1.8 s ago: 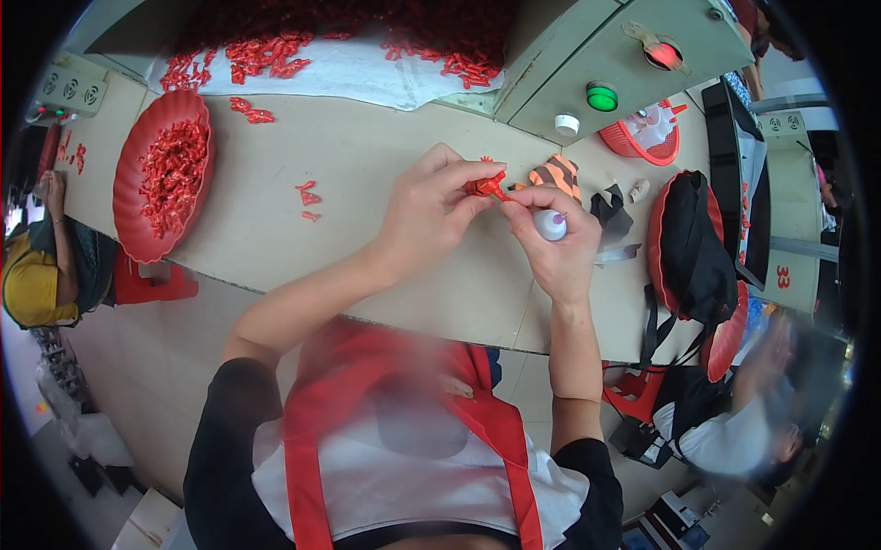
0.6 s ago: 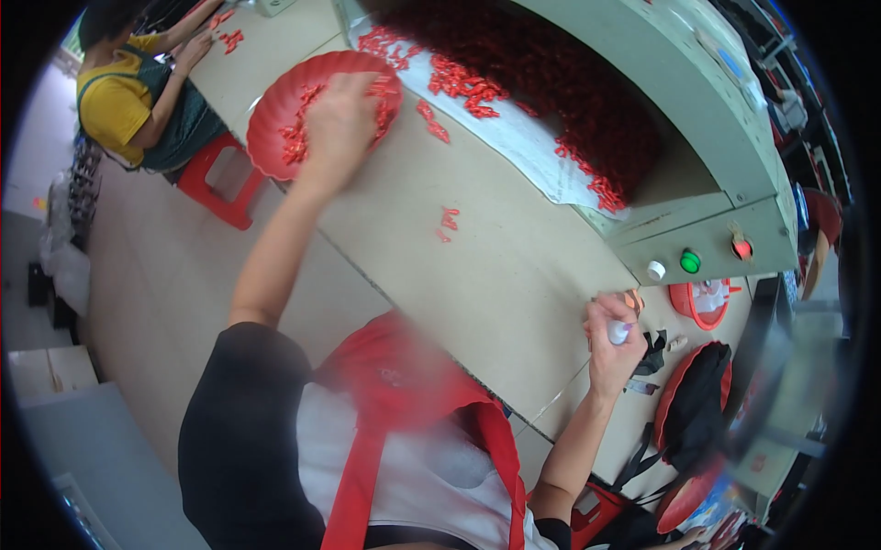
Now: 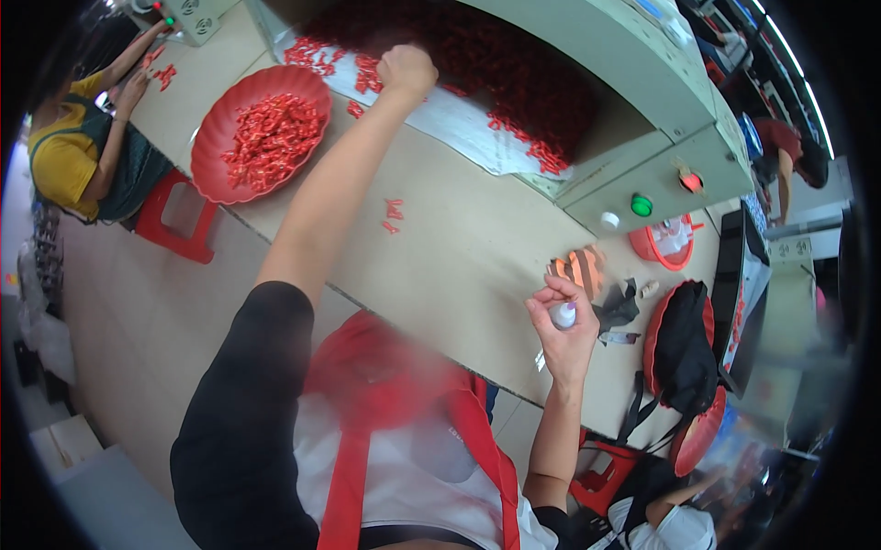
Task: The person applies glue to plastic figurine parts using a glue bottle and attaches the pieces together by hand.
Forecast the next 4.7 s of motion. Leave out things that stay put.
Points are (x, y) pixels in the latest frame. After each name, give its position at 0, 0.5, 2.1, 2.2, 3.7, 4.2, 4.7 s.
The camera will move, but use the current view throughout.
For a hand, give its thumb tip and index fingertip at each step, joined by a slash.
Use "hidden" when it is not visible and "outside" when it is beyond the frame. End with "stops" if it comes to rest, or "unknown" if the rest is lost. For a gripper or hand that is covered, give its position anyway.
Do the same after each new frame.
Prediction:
glue bottle with purple nozzle: (563, 315) (581, 348) (560, 360) (560, 360) (552, 353) (531, 223) (506, 127)
red figurine body: hidden (521, 268) (522, 277) (523, 277) (513, 271) (476, 240) (438, 219)
left hand: (423, 71)/(419, 67) (511, 262)/(527, 249) (513, 274)/(530, 257) (513, 274)/(530, 257) (505, 271)/(521, 252) (464, 238)/(478, 225) (425, 222)/(439, 204)
right hand: (529, 304)/(542, 284) (570, 348)/(596, 326) (543, 352)/(574, 331) (544, 351)/(575, 331) (538, 345)/(564, 324) (518, 227)/(530, 217) (503, 132)/(511, 123)

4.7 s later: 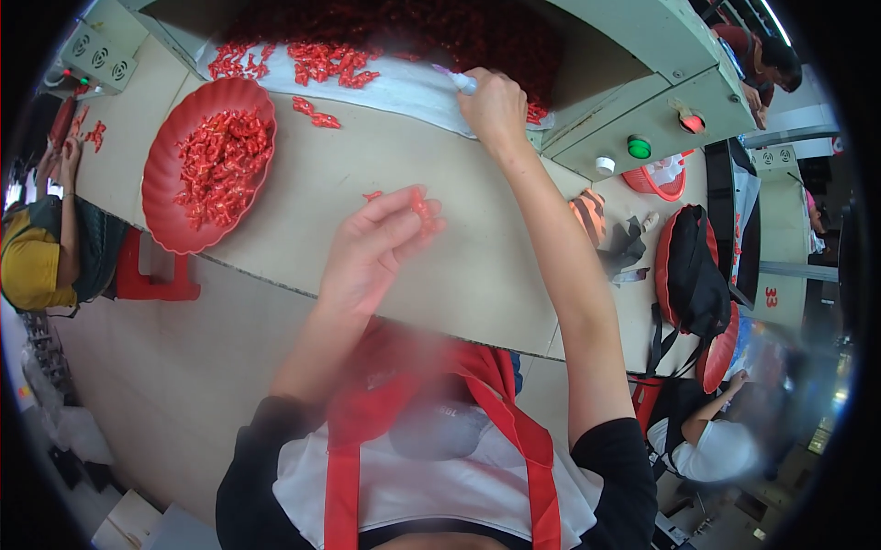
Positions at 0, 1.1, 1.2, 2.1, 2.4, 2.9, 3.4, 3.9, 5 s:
glue bottle with purple nozzle: (465, 84) (558, 269) (549, 285) (515, 324) (546, 306) (558, 224) (566, 219) (579, 211) (577, 218)
red figurine body: (421, 208) (493, 229) (495, 231) (498, 243) (499, 247) (494, 253) (503, 239) (515, 224) (516, 231)
small red figurine limb: hidden (509, 242) (508, 246) (507, 257) (510, 257) (503, 244) (515, 231) (532, 218) (531, 228)
left hand: (409, 215)/(418, 190) (482, 243)/(491, 212) (485, 246)/(493, 215) unknown
right hand: (463, 91)/(471, 79) (515, 255)/(524, 245) (513, 258)/(526, 248) (506, 279)/(515, 271) (514, 272)/(525, 262) (511, 247)/(516, 237) (522, 236)/(524, 229) (540, 218)/(540, 215) (538, 232)/(537, 225)

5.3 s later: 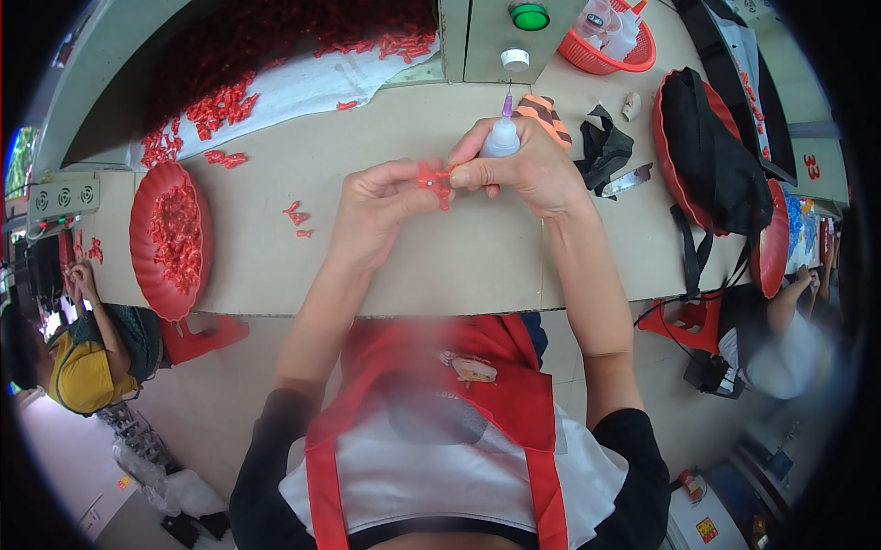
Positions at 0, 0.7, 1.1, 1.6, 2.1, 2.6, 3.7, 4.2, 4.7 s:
glue bottle with purple nozzle: (501, 139) (503, 137) (497, 143) (501, 143) (505, 141) (482, 212) (474, 205) stops
red figurine body: (434, 183) (436, 175) (431, 171) (431, 171) (408, 147) (394, 144) (398, 148) stops
small red figurine limb: (446, 175) (448, 168) (443, 165) (445, 163) (421, 136) hidden hidden hidden hidden
left hand: (433, 197)/(438, 169) (432, 189)/(439, 160) (430, 186)/(430, 146) (429, 186)/(426, 156) (399, 157)/(406, 128) (408, 164)/(384, 129) (412, 168)/(389, 133) stops
right hand: (455, 175)/(456, 166) (453, 172)/(456, 161) (445, 173)/(449, 155) (446, 171)/(456, 158) (475, 158)/(479, 112) (461, 212)/(469, 167) (452, 200)/(457, 170) stops

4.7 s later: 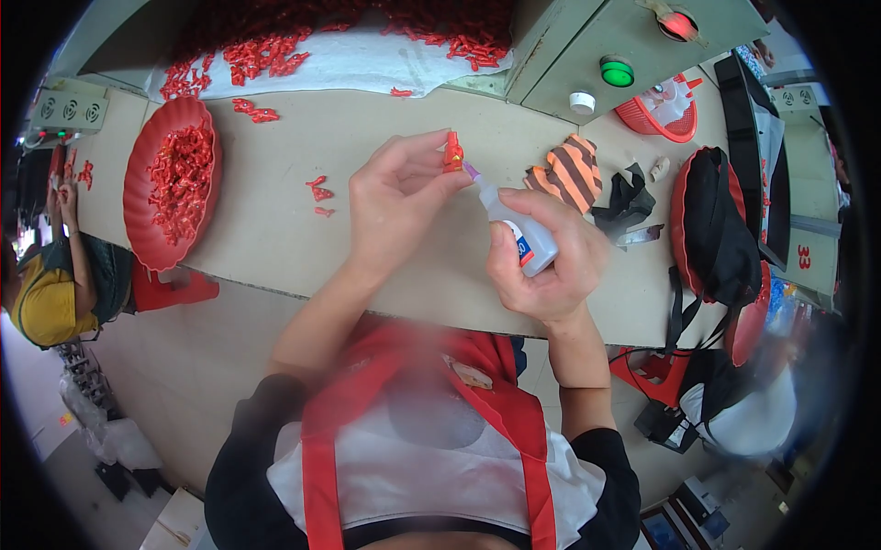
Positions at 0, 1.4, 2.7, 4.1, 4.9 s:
glue bottle with purple nozzle: (522, 235) (411, 188) (566, 259) (531, 300) (564, 201)
red figurine body: (453, 154) (285, 206) (465, 217) (480, 239) (495, 190)
small red figurine limb: (324, 212) hidden (490, 242) (488, 253) (508, 197)
left hand: (461, 176)/(449, 138) (295, 226)/(277, 192) (468, 242)/(467, 195) (474, 254)/(488, 221) (494, 206)/(504, 181)
right hand: (502, 220)/(517, 197) (373, 204)/(381, 205) (500, 248)/(505, 241) (505, 258)/(513, 251) (513, 210)/(522, 201)

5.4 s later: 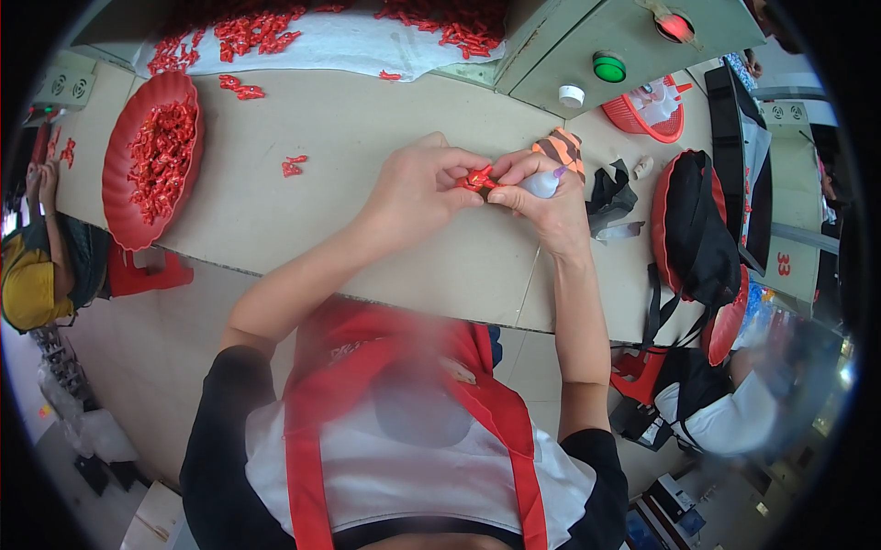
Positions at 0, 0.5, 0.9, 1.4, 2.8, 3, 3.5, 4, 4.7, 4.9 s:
glue bottle with purple nozzle: (541, 184) (540, 180) (538, 182) (539, 181) (540, 188) (537, 191) (526, 208) (515, 214) stops
red figurine body: (478, 180) (479, 178) (479, 180) (479, 180) (480, 176) (487, 174) (500, 170) (492, 175) stops
left hand: (474, 196)/(482, 168) (474, 196)/(487, 168) (476, 195)/(487, 168) (477, 195)/(489, 168) (469, 187)/(491, 160) (476, 189)/(495, 159) (479, 173)/(488, 160) (470, 161)/(472, 160) stops
right hand: (493, 196)/(501, 187) (491, 193)/(498, 163) (491, 196)/(493, 164) (491, 196)/(492, 162) (489, 197)/(496, 157) (485, 197)/(505, 154) (481, 200)/(513, 152) (474, 201)/(504, 154) stops

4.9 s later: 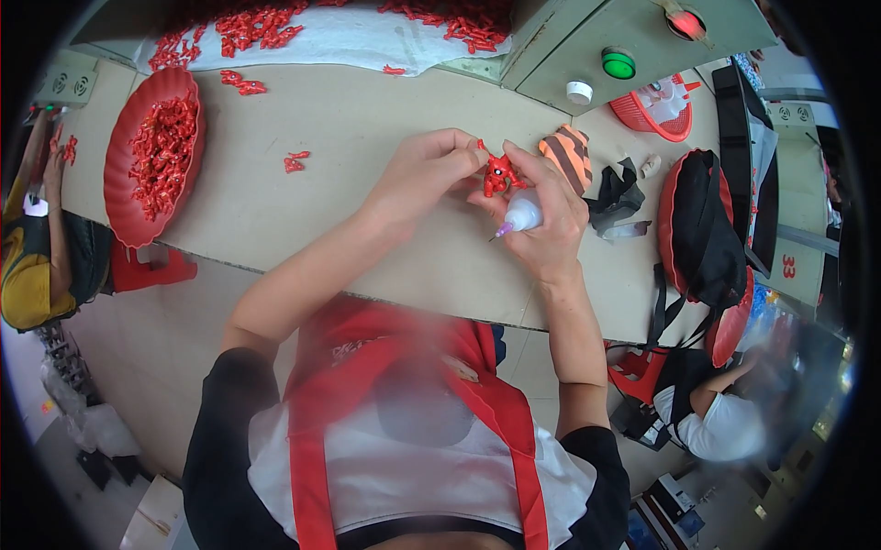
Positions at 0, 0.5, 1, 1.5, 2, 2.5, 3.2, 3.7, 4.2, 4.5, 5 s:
glue bottle with purple nozzle: (522, 213) (527, 210) (527, 211) (526, 211) (530, 211) (530, 211) (530, 206) (531, 206) (559, 214) stops
red figurine body: (498, 172) (500, 169) (500, 172) (501, 174) (504, 171) (506, 170) (507, 163) (508, 160) (495, 148) stops
left hand: (478, 156)/(486, 159) (477, 154)/(490, 139) (479, 159)/(489, 148) (480, 161)/(491, 147) (479, 160)/(491, 143) (483, 158)/(497, 141) (500, 178)/(499, 127) (497, 175)/(495, 120) (488, 166)/(478, 104) stops
right hand: (476, 196)/(512, 147) (478, 197)/(512, 147) (476, 203)/(509, 150) (477, 200)/(511, 148) (484, 193)/(518, 146) (489, 189)/(519, 146) (497, 185)/(521, 143) (490, 182)/(526, 137) (514, 188)/(529, 163) (515, 181)/(526, 166) (513, 180)/(528, 167)

